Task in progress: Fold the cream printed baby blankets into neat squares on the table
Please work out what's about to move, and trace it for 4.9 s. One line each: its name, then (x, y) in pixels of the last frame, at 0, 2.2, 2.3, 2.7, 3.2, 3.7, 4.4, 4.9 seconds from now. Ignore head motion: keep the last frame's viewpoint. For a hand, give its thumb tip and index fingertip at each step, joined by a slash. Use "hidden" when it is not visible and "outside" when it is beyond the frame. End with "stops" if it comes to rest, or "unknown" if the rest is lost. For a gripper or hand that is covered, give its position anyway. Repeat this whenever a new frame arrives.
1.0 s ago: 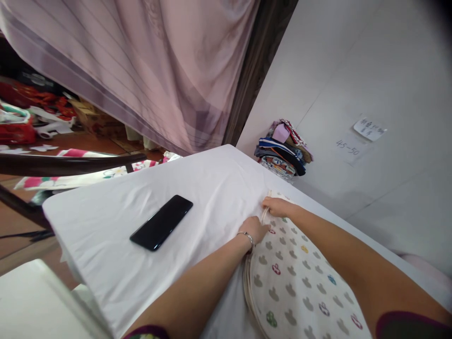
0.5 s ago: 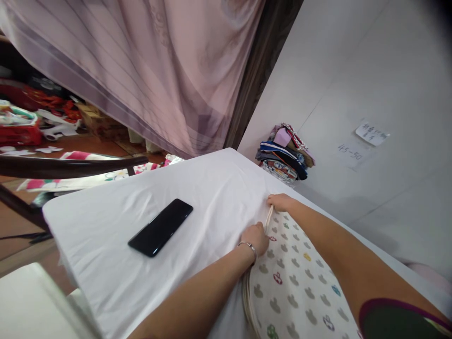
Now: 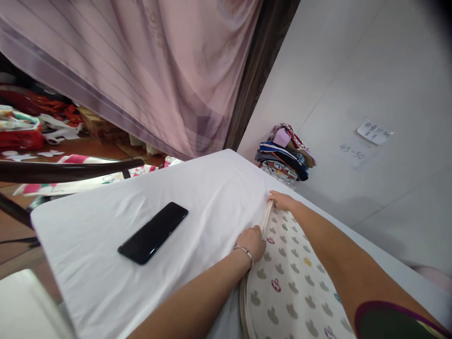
cream mushroom-print baby blanket: (306, 269) (298, 260) (297, 259) (295, 260) (297, 259) (298, 265) (343, 307) outside
right hand: (278, 205)/(269, 202) (273, 194)/(277, 194) unknown

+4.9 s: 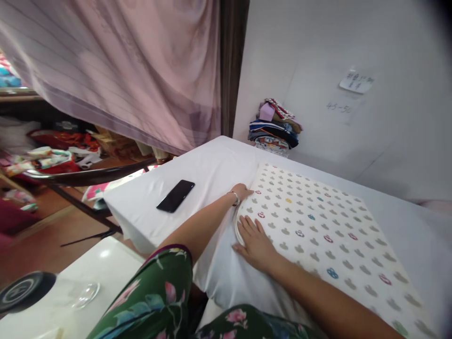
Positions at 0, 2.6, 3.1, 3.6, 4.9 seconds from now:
left hand: (253, 193)/(246, 196) (243, 215)/(233, 210) (238, 215)/(232, 210) (236, 217)/(231, 210) (230, 226)/(241, 221)
right hand: (234, 246)/(236, 224) (427, 331)/outside unknown

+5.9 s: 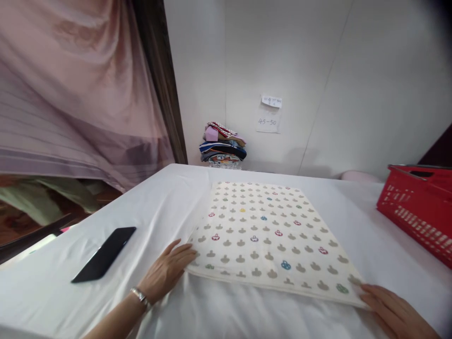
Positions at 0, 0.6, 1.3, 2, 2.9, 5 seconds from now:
left hand: (186, 266)/(199, 259) (183, 251)/(195, 244) (193, 229)/(196, 221) (205, 218)/(203, 211) (198, 263)/(209, 257) unknown

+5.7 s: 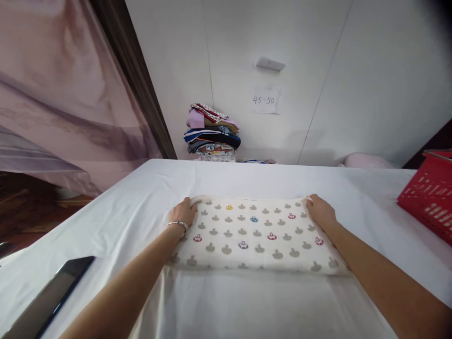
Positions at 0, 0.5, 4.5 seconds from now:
cream mushroom-print baby blanket: (257, 231) (256, 232) (263, 246)
left hand: (195, 204)/(190, 206) (194, 206)/(189, 209) (208, 221)/(201, 220)
right hand: (310, 200)/(310, 199) (311, 201)/(311, 199) (349, 229)/(356, 218)

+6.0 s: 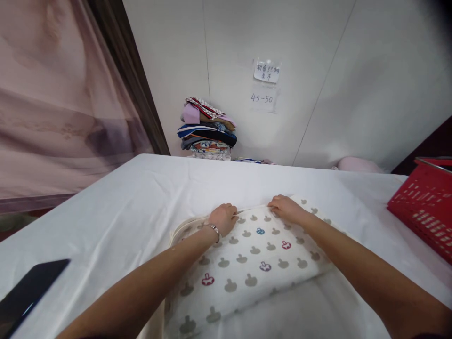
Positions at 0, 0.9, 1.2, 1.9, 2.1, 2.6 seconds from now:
right hand: (272, 208)/(269, 211) (277, 211)/(278, 214) (277, 210)/(277, 213) (274, 207)/(271, 210) (271, 208)/(270, 209) (273, 206)/(268, 205)

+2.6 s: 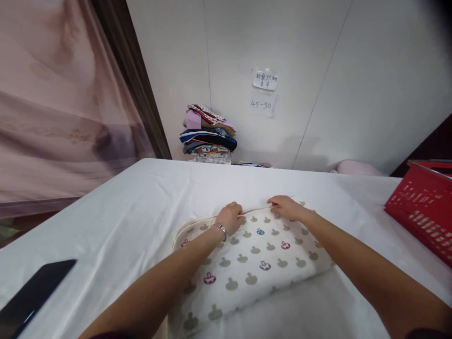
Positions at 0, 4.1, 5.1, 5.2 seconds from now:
cream mushroom-print baby blanket: (256, 251) (300, 258) (321, 267) (321, 268)
left hand: (243, 217)/(241, 217) (243, 236)/(235, 242) (230, 242)/(234, 246) (232, 241)/(235, 246)
right hand: (273, 208)/(268, 207) (381, 233)/(383, 226) (242, 246)/(242, 248) (236, 242)/(240, 247)

